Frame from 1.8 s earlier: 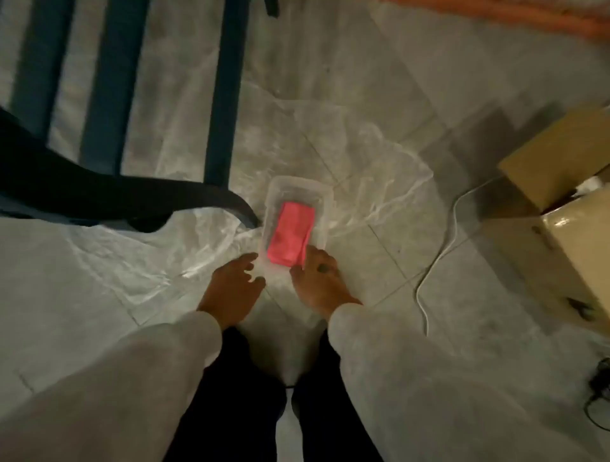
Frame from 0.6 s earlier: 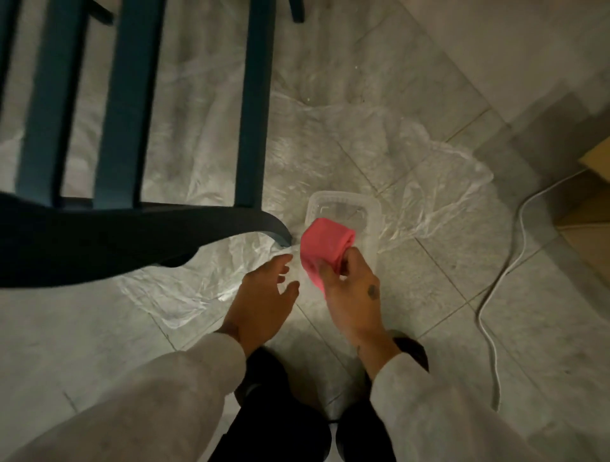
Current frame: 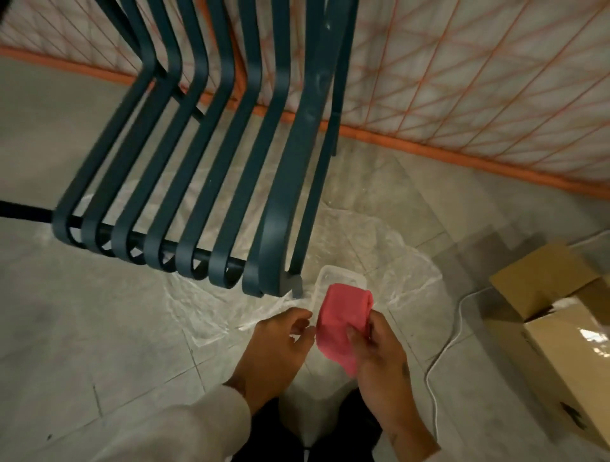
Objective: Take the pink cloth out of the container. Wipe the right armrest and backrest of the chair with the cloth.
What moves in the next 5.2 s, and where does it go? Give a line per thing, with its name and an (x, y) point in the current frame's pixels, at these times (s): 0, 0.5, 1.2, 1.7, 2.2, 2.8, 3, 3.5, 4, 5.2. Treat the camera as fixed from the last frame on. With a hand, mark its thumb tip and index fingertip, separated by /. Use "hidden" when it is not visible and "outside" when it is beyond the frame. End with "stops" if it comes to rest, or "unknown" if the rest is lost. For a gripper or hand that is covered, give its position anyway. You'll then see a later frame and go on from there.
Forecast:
pink cloth: (341, 320) (337, 290) (281, 204) (292, 157) (316, 205) (344, 50) (318, 76) (313, 77) (313, 82) (323, 105)
left hand: (318, 325)/(315, 308) (321, 290)/(317, 252) (248, 223)/(250, 194) (271, 221)/(266, 197) (269, 190)/(277, 158) (287, 122)/(301, 103) (288, 120)/(301, 134) (277, 127)/(291, 143) (276, 133)/(288, 151) (278, 132)/(291, 149)
right hand: (349, 327)/(347, 316) (337, 300)/(338, 242) (247, 218)/(286, 184) (294, 168)/(291, 138) (308, 173)/(295, 161) (355, 43)/(331, 11) (339, 84)/(311, 58) (338, 88)/(306, 63) (330, 88)/(306, 74) (325, 96)/(302, 84)

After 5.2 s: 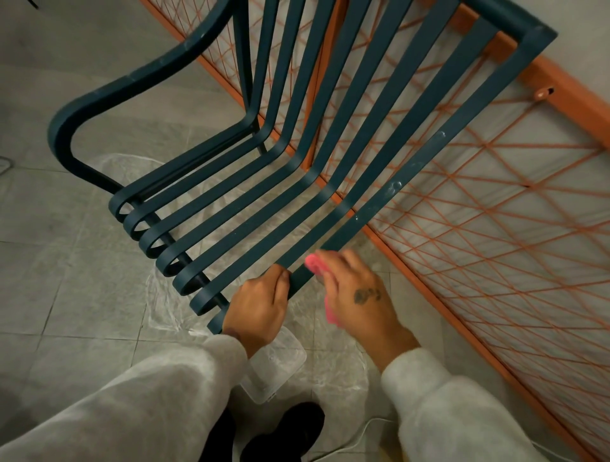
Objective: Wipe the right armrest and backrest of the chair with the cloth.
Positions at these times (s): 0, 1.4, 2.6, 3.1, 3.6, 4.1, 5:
pink cloth: (319, 273) (367, 225) (407, 228) (385, 201) (381, 199) (380, 204) (386, 199)
left hand: (284, 272)/(286, 284) (338, 235)/(332, 251) (377, 196)/(368, 213) (375, 200)/(370, 213) (379, 223)/(371, 216) (376, 215)/(369, 214) (372, 215)/(367, 212)
right hand: (323, 270)/(316, 252) (376, 234)/(371, 210) (412, 211)/(412, 185) (389, 212)/(387, 188) (387, 212)/(381, 188) (383, 216)/(379, 193) (389, 209)/(387, 186)

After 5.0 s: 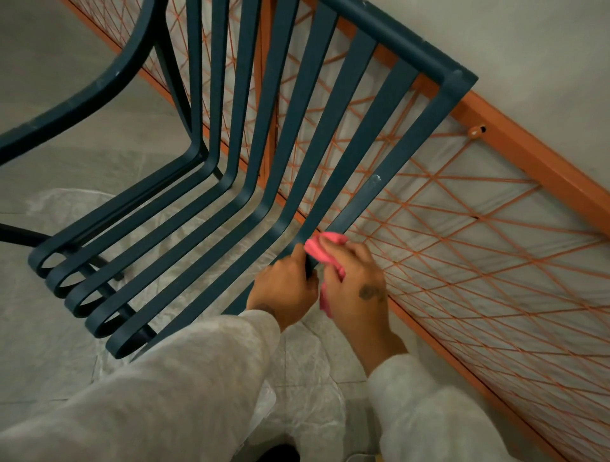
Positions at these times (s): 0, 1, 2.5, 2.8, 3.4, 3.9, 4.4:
pink cloth: (324, 251) (337, 247) (352, 212) (370, 192) (382, 185) (369, 202) (314, 255)
left hand: (315, 265)/(310, 260) (317, 265)/(308, 262) (317, 266)/(309, 259) (318, 267)/(310, 257) (318, 267)/(310, 256) (317, 267)/(311, 259) (317, 266)/(316, 277)
right hand: (328, 262)/(324, 236) (339, 242)/(340, 216) (360, 222)/(353, 195) (375, 205)/(378, 174) (389, 187)/(391, 158) (373, 208)/(364, 185) (321, 264)/(314, 241)

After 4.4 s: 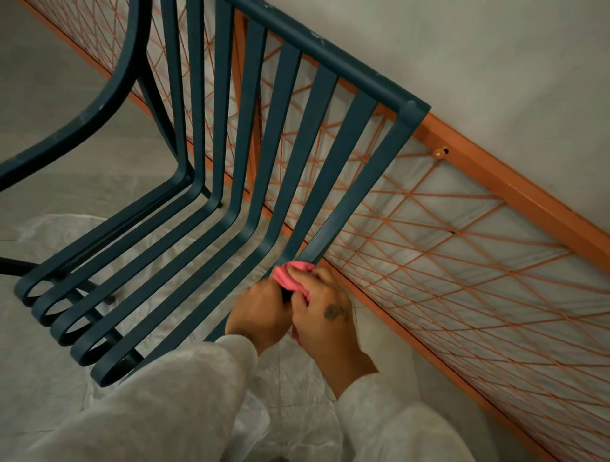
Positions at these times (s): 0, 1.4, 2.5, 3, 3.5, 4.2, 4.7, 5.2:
pink cloth: (291, 277) (404, 108) (382, 77) (352, 55) (347, 69) (324, 61) (361, 81) (310, 8)
left hand: (295, 288)/(294, 299) (311, 102)/(309, 74) (317, 88)/(324, 86) (317, 87)/(324, 84) (285, 64)/(291, 60) (282, 57)/(287, 58) (280, 55)/(281, 62) outside
right hand: (297, 286)/(291, 263) (409, 90)/(429, 66) (383, 97)/(398, 56) (353, 66)/(368, 28) (367, 10)/(360, 11) (325, 64)/(328, 32) (363, 64)/(371, 45) outside

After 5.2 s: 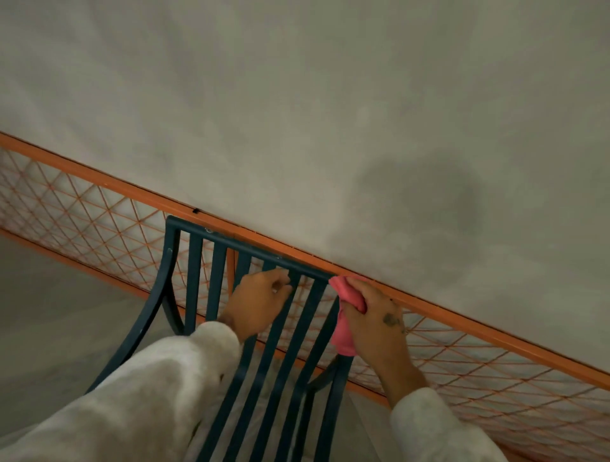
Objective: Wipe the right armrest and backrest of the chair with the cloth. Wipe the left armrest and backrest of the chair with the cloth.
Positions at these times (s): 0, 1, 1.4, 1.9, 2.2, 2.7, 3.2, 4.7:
pink cloth: (345, 310) outside outside outside outside (31, 442) (42, 430) (77, 405)
left hand: (288, 286)/(289, 281) outside outside outside outside outside outside (40, 455)/(56, 429)
right hand: (341, 298)/(345, 273) outside outside outside outside (17, 460)/(34, 430) (38, 453)/(30, 434) (76, 412)/(80, 390)

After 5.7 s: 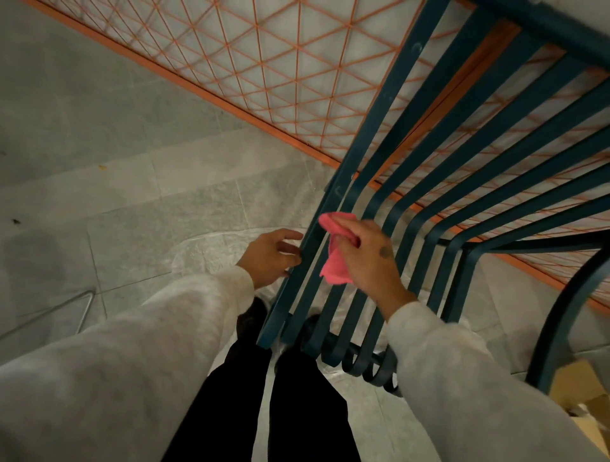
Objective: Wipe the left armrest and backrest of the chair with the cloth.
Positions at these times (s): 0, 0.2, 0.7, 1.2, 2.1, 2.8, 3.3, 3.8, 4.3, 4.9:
pink cloth: (336, 248) (327, 242) (324, 238) (317, 247) (338, 231) (338, 216) (331, 233) (325, 233) (366, 234) (420, 133)
left hand: (298, 261)/(303, 240) (300, 260)/(307, 244) (299, 260)/(307, 244) (300, 260)/(306, 242) (320, 233)/(326, 200) (319, 233)/(321, 215) (320, 231)/(321, 215) (321, 231)/(320, 219) (334, 206)/(328, 189) (372, 112)/(370, 100)
right hand: (338, 235)/(334, 213) (326, 233)/(322, 211) (323, 237)/(320, 216) (315, 242)/(310, 226) (336, 211)/(337, 198) (335, 197)/(325, 184) (330, 214)/(325, 198) (323, 227)/(318, 208) (360, 205)/(353, 191) (421, 101)/(424, 69)

